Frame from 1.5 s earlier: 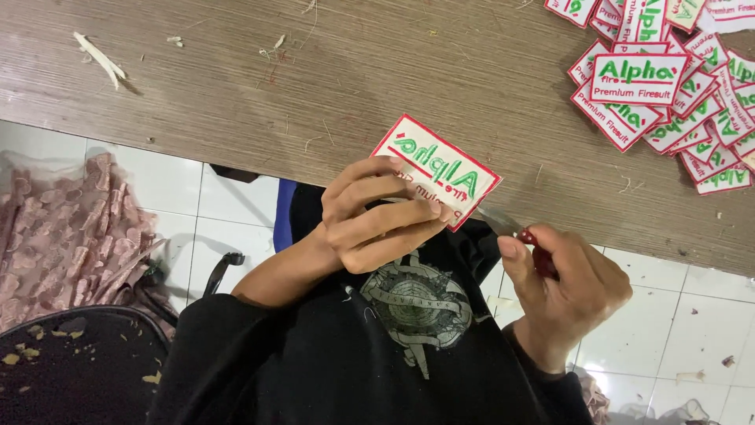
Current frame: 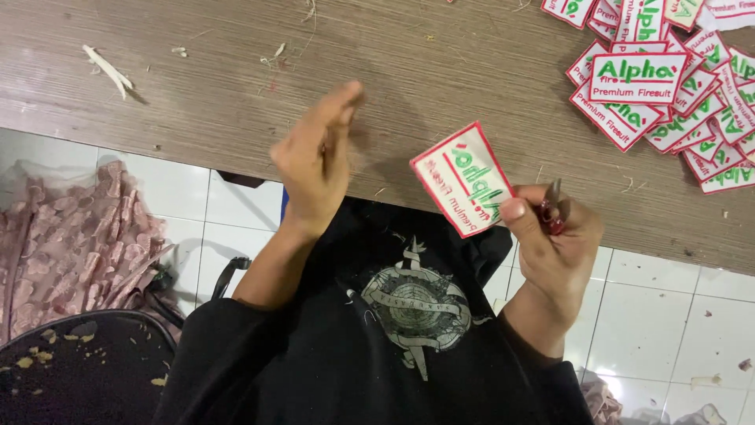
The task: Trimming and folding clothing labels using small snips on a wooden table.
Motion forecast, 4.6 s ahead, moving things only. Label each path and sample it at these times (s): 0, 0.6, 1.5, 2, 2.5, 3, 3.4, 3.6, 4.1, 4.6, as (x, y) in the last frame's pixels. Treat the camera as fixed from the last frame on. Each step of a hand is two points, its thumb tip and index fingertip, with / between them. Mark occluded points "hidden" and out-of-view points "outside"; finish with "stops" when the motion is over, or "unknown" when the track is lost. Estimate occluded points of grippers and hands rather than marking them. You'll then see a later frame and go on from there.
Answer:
red-handled thread snips: (551, 210) (505, 202) (516, 205) (490, 198) (481, 207) (482, 215) (509, 211) (522, 225) (510, 222) (511, 224)
red-edged Alpha clothing label: (462, 179) (441, 181) (450, 187) (461, 178) (461, 189) (452, 212) (452, 224) (459, 221) (445, 222) (445, 226)
left hand: (340, 113)/(355, 91) (440, 195)/(441, 185) (372, 144)/(367, 165) (433, 185)/(434, 163) (430, 192)/(432, 173) (433, 199)/(437, 183) (436, 210)/(438, 193) (437, 210)/(440, 185) (445, 210)/(451, 195) (444, 213)/(454, 199)
right hand: (511, 200)/(506, 202) (507, 205)/(498, 224) (482, 195)/(484, 214) (475, 194)/(497, 195) (464, 201)/(483, 207) (462, 212)/(486, 216) (499, 209)/(510, 214) (485, 210)/(494, 220) (494, 230)/(510, 238) (496, 229)/(512, 239)

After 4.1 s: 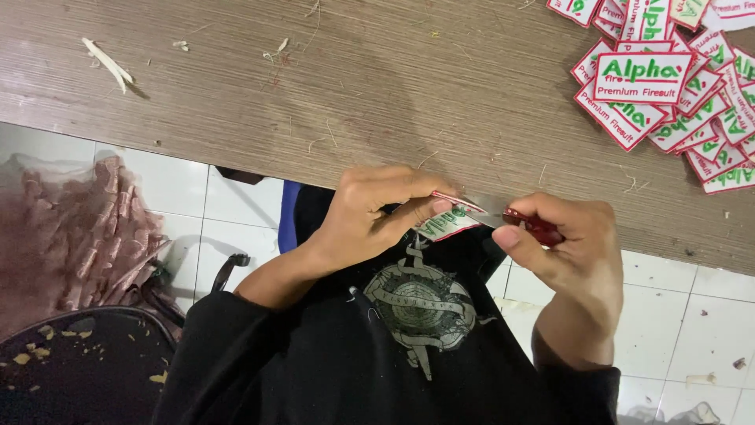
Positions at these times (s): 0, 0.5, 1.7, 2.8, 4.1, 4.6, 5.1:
red-handled thread snips: (514, 220) (515, 221) (511, 223) (564, 191) (541, 207) (521, 180) (522, 201)
red-edged Alpha clothing label: (449, 218) (450, 222) (447, 227) (464, 205) (458, 177) (459, 195) (463, 188)
left hand: (450, 207)/(456, 192) (448, 210)/(458, 195) (449, 213)/(457, 198) (443, 214)/(457, 212) (456, 167)/(458, 150) (443, 167)/(451, 187) (445, 173)/(456, 168)
right hand: (498, 227)/(514, 236) (500, 226)/(516, 236) (498, 231)/(515, 244) (540, 221)/(547, 226) (474, 205)/(507, 227) (516, 185)/(517, 200) (494, 196)/(497, 207)

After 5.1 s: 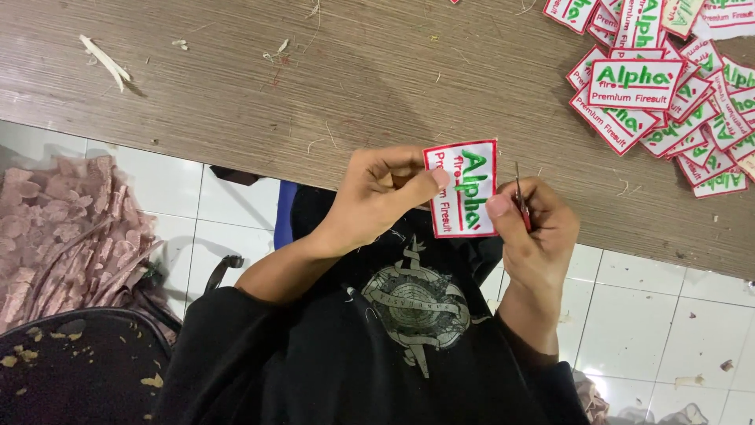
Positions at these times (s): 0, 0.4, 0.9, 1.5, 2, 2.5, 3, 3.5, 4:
red-handled thread snips: (521, 203) (501, 197) (508, 199) (529, 198) (532, 194) (516, 194) (504, 199) (501, 199) hidden
red-edged Alpha clothing label: (464, 189) (461, 201) (464, 207) (480, 181) (490, 176) (479, 172) (468, 181) (473, 182) (634, 102)
left hand: (448, 173)/(459, 168) (448, 183)/(457, 188) (445, 190)/(456, 182) (457, 233)/(462, 229) (470, 220)/(473, 199) (457, 181)/(470, 167) (454, 186)/(461, 185) (451, 185)/(459, 181) (432, 195)/(431, 192)
right hand: (493, 198)/(497, 209) (474, 196)/(506, 198) (496, 193)/(513, 204) (498, 188)/(503, 199) (499, 185)/(504, 197) (496, 197)/(526, 194) (494, 208)/(513, 203) (494, 198)/(509, 199) (662, 120)/(733, 117)

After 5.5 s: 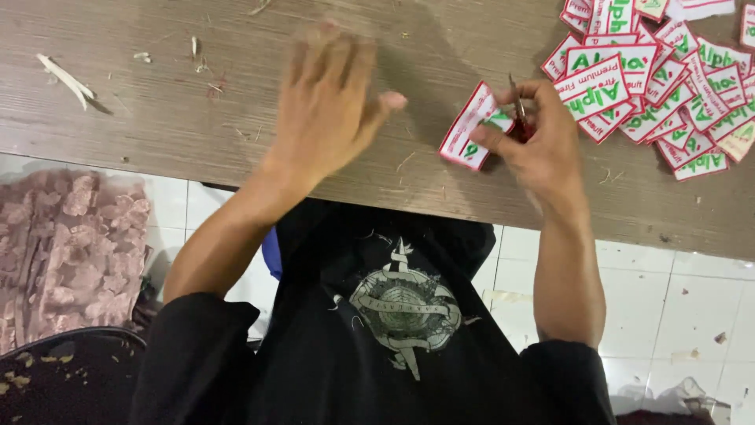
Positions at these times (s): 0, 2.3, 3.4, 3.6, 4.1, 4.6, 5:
red-handled thread snips: (519, 114) (598, 107) (498, 166) (508, 160) (479, 178) (466, 178) (478, 184)
red-edged Alpha clothing label: (475, 126) (575, 128) stops
red-edged Alpha clothing label: hidden outside (433, 141) (443, 134) (435, 168) (424, 188) (440, 184)
left hand: (405, 99)/(370, 39) outside (400, 37)/(408, 23) (366, 68)/(334, 4) (414, 146)/(420, 134) (412, 164)/(424, 156) (418, 161)/(430, 147)
right hand: (469, 131)/(504, 99) (576, 88)/(599, 66) (443, 144)/(451, 148) (457, 146)/(460, 156) (461, 169)/(491, 156) (447, 169)/(474, 162) (461, 177)/(489, 167)

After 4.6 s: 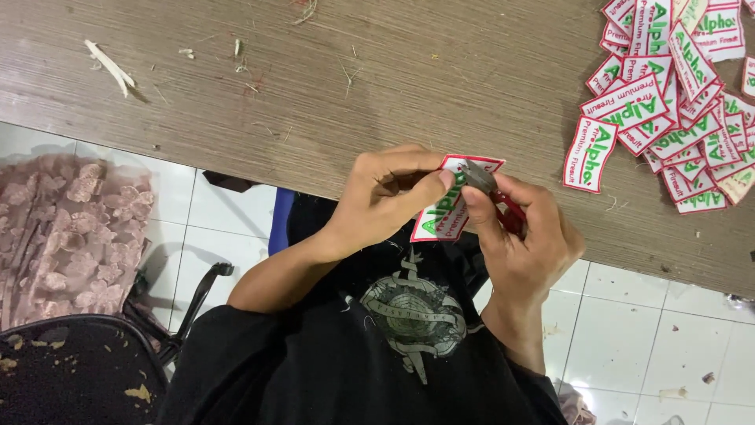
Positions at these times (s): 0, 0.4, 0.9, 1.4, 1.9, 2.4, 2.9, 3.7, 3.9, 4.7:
red-handled thread snips: (493, 194) (505, 199) (500, 197) (500, 199) (502, 203) (504, 205) (502, 209) (500, 216) (500, 216) (513, 201)
red-edged Alpha clothing label: (455, 198) (471, 196) (470, 197) (471, 194) (474, 196) (480, 189) (479, 192) (472, 204) stops
left hand: (447, 175)/(460, 169) (453, 173)/(466, 161) (452, 177)/(463, 164) (451, 176)/(460, 164) (455, 181)/(461, 167) (469, 186)/(471, 165) (454, 181)/(461, 168) (460, 190)/(463, 181) (461, 187)/(463, 178) (454, 187)/(461, 178)
right hand: (475, 184)/(501, 179) (489, 192)/(516, 184) (483, 190)/(511, 185) (479, 189)/(514, 191) (485, 188)/(517, 187) (485, 193)/(517, 192) (479, 194)/(515, 194) (478, 203)/(504, 201) (481, 204)/(507, 202) (498, 203)/(523, 197)

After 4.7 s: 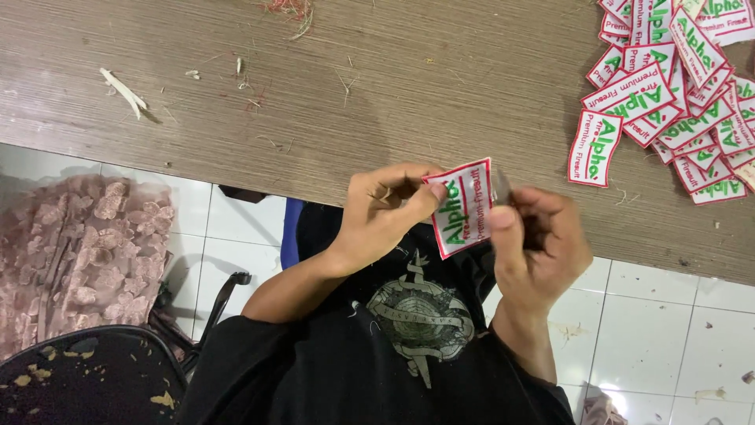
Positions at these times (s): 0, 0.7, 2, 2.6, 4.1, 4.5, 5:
red-handled thread snips: (505, 198) (490, 212) (594, 188) (506, 211) (535, 206) (494, 234) (540, 218)
red-edged Alpha clothing label: (461, 207) (459, 209) (476, 172) (472, 175) (454, 205) (455, 217) (456, 211)
left hand: (443, 188)/(450, 178) (452, 196)/(456, 186) (451, 193)/(460, 189) (450, 197)/(458, 197) (454, 207)/(470, 184) (464, 206)/(480, 189) (452, 193)/(468, 174)
right hand: (490, 201)/(516, 193) (475, 211)/(504, 206) (569, 170)/(540, 176) (483, 205)/(514, 199) (491, 186)/(500, 182) (481, 186)/(481, 187) (552, 219)/(546, 206)

